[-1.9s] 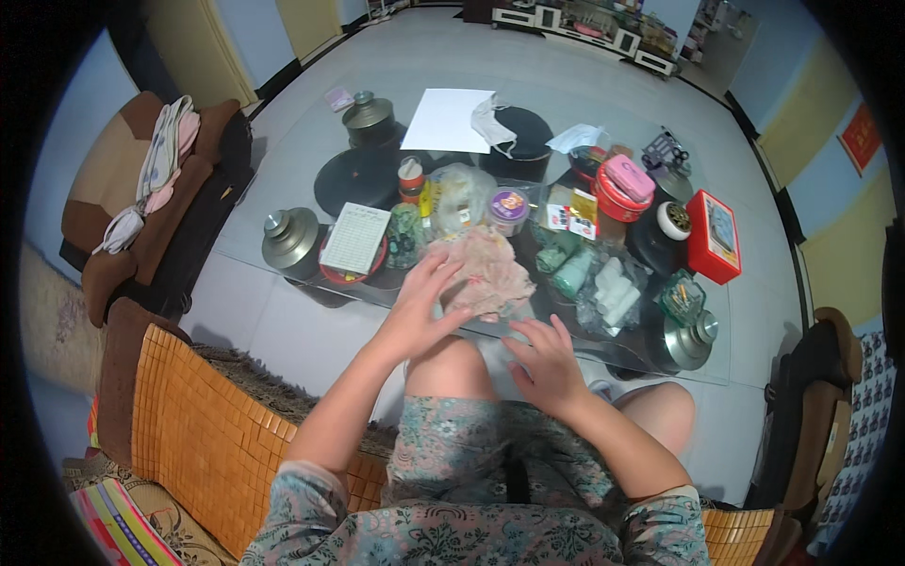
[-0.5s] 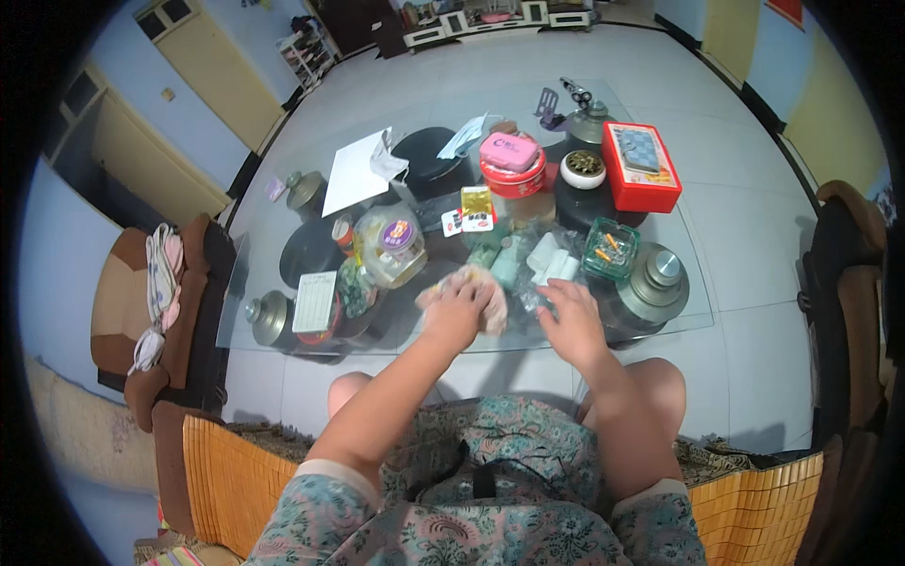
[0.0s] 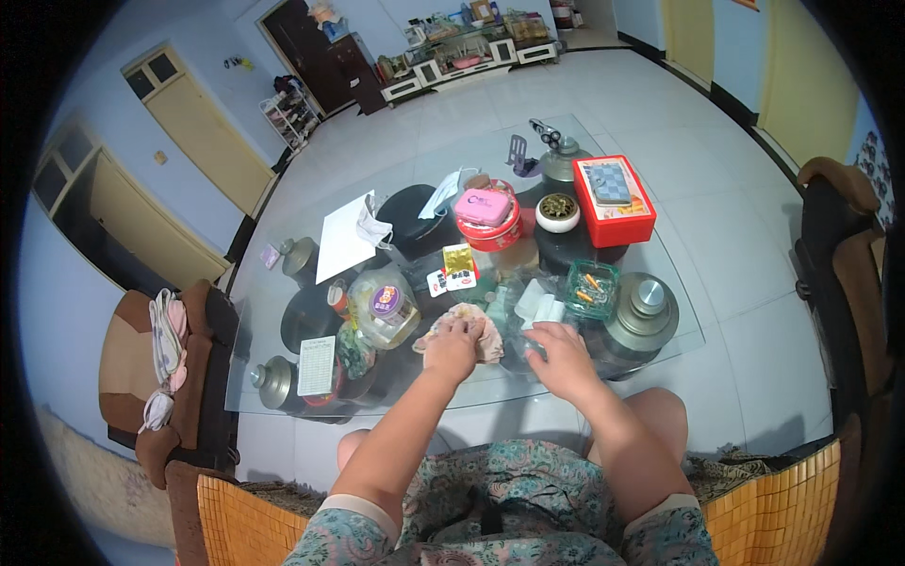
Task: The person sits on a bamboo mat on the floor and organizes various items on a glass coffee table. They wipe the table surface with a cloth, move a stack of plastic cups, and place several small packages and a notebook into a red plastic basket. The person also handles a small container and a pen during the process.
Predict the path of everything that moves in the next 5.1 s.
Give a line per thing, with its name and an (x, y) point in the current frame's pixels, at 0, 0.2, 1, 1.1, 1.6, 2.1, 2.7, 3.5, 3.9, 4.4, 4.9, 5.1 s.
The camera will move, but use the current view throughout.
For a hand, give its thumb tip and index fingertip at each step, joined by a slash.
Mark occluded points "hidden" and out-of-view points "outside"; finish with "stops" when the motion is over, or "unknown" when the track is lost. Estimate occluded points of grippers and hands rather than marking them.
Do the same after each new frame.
pink floral cloth: (461, 333) (446, 370) (474, 371) (499, 343) (505, 336) (390, 370) (420, 368) (503, 357) (380, 380) (433, 360) (400, 371) (378, 374)
left hand: (466, 351)/(479, 327) (450, 385)/(469, 359) (479, 384)/(508, 362) (498, 359)/(525, 335) (508, 355)/(527, 322) (405, 378)/(400, 358) (432, 379)/(435, 353) (509, 369)/(515, 343) (399, 388)/(395, 366) (447, 369)/(447, 346) (411, 380)/(416, 354) (394, 381)/(392, 360)
right hand: (531, 354)/(529, 334) (536, 359)/(535, 340) (567, 357)/(563, 340) (566, 357)/(561, 341) (554, 348)/(547, 332) (557, 357)/(551, 344) (538, 338)/(536, 329) (571, 328)/(569, 320) (564, 347)/(566, 337) (548, 351)/(549, 341) (561, 342)/(558, 335) (564, 348)/(561, 340)

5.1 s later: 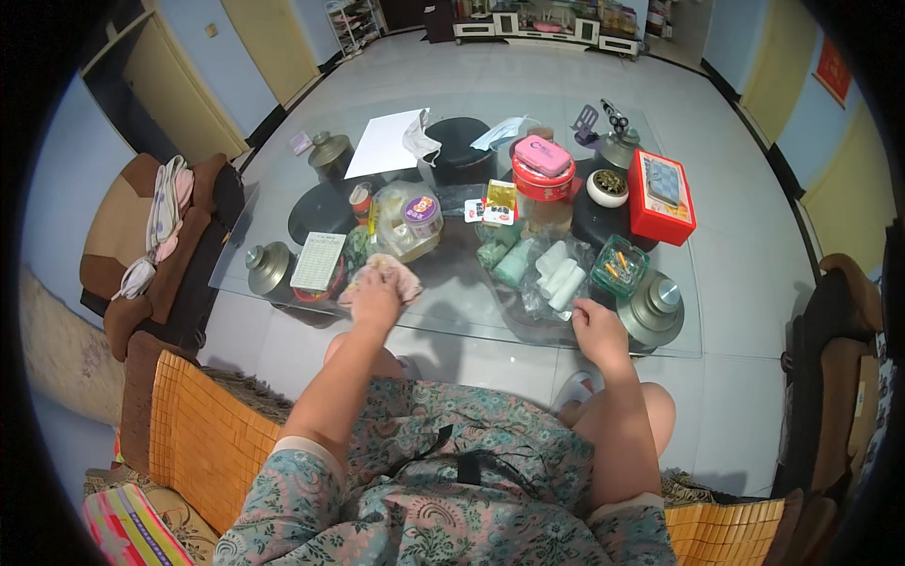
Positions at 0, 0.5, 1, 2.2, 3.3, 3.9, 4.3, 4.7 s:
pink floral cloth: (382, 283) (483, 302) (509, 268) (438, 317) (384, 265) (385, 227) (376, 228) (376, 228)
left hand: (397, 294)/(401, 274) (486, 325)/(509, 296) (521, 290)/(535, 265) (445, 331)/(461, 310) (411, 294)/(399, 261) (409, 254)/(402, 224) (346, 206)/(355, 211) (314, 161)/(302, 150)
right hand: (578, 312)/(576, 304) (565, 312)/(563, 302) (618, 285)/(613, 275) (595, 289)/(591, 279) (451, 314)/(452, 279) (451, 310)/(451, 276) (457, 322)/(457, 283) (481, 361)/(479, 318)

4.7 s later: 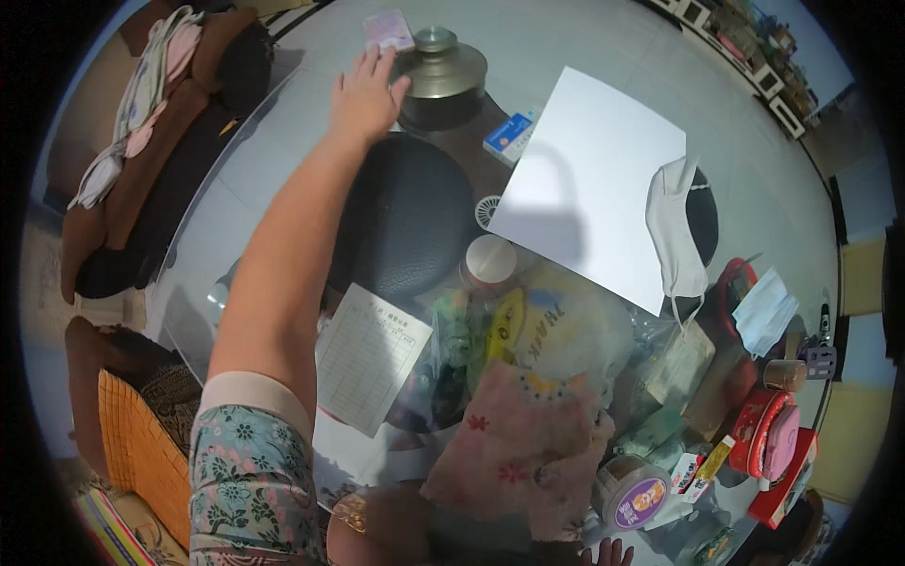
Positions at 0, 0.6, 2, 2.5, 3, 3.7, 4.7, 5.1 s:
phone in purple cartoon case: (387, 31) (387, 31) (383, 340) (466, 470) (411, 428) (410, 414) stops
left hand: (402, 81)/(385, 48) (410, 97)/(381, 78) (411, 417)/(406, 381) (488, 509)/(502, 484) (453, 498)/(463, 467) (520, 531)/(527, 498) (481, 545)/(488, 515) (487, 547)/(488, 526)
right hand: outside/(583, 545) outside/(594, 535) (568, 554)/(596, 524) (564, 537)/(596, 512) (483, 559)/(527, 536) (455, 531)/(496, 509) (448, 554)/(483, 536) (445, 554)/(476, 537)

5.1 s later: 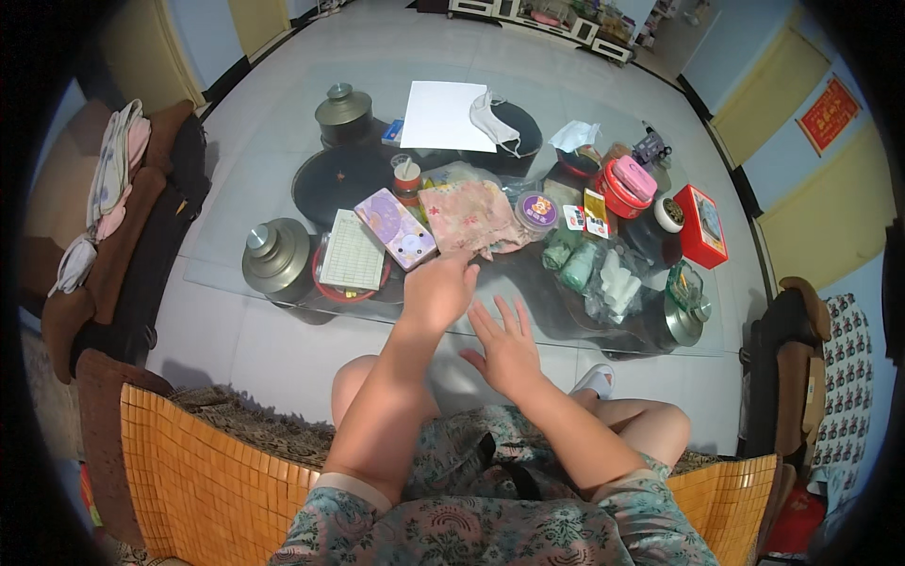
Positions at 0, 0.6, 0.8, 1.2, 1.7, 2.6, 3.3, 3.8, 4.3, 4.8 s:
pink floral cloth: (472, 216) (470, 208) (480, 229) (585, 321) (630, 311) (622, 319) (530, 280) (529, 312) (298, 225) (328, 183)
left hand: (471, 266)/(466, 260) (460, 239)/(455, 230) (456, 242)/(455, 232) (474, 261)/(470, 251) (488, 264)/(484, 254) (501, 293)/(500, 281) (497, 264)/(493, 251) (518, 357)/(536, 297) (313, 262)/(302, 232) (344, 197)/(328, 180)
right hand: (465, 349)/(474, 309) (464, 237)/(470, 212) (467, 257)/(473, 234) (581, 352)/(586, 327) (606, 321)/(633, 296) (608, 329)/(621, 310) (504, 309)/(512, 275) (536, 337)/(518, 312) (468, 286)/(473, 254) (472, 301)/(472, 270)

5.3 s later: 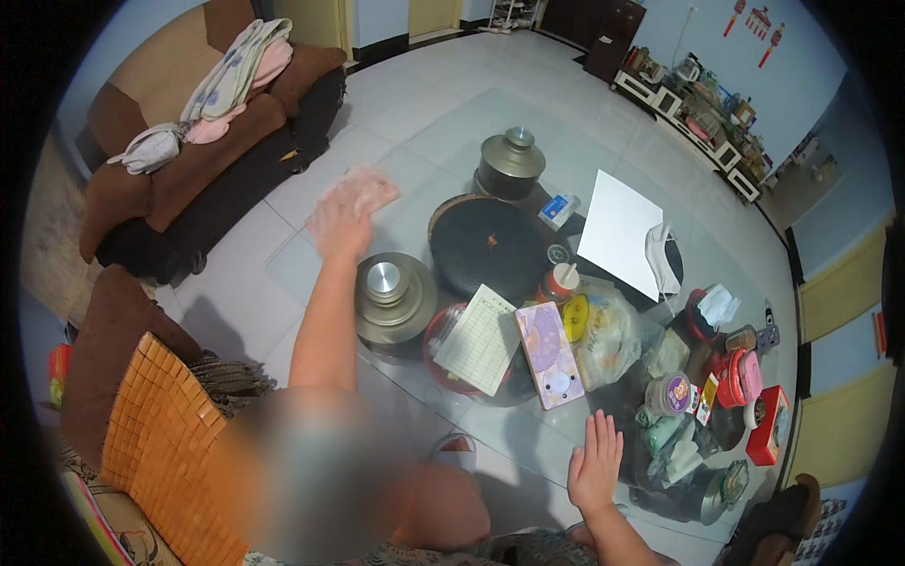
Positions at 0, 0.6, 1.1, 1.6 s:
pink floral cloth: (355, 200) (435, 323) (622, 440) (625, 456)
phone in purple cartoon case: (549, 354) (549, 354) (549, 354) (539, 335)
left hand: (366, 209)/(353, 191) (444, 360)/(431, 322) (623, 468)/(620, 430) (567, 360)/(527, 309)
right hand: (578, 453)/(592, 421) (562, 440)/(579, 409) (598, 490)/(636, 459) (622, 488)/(659, 463)

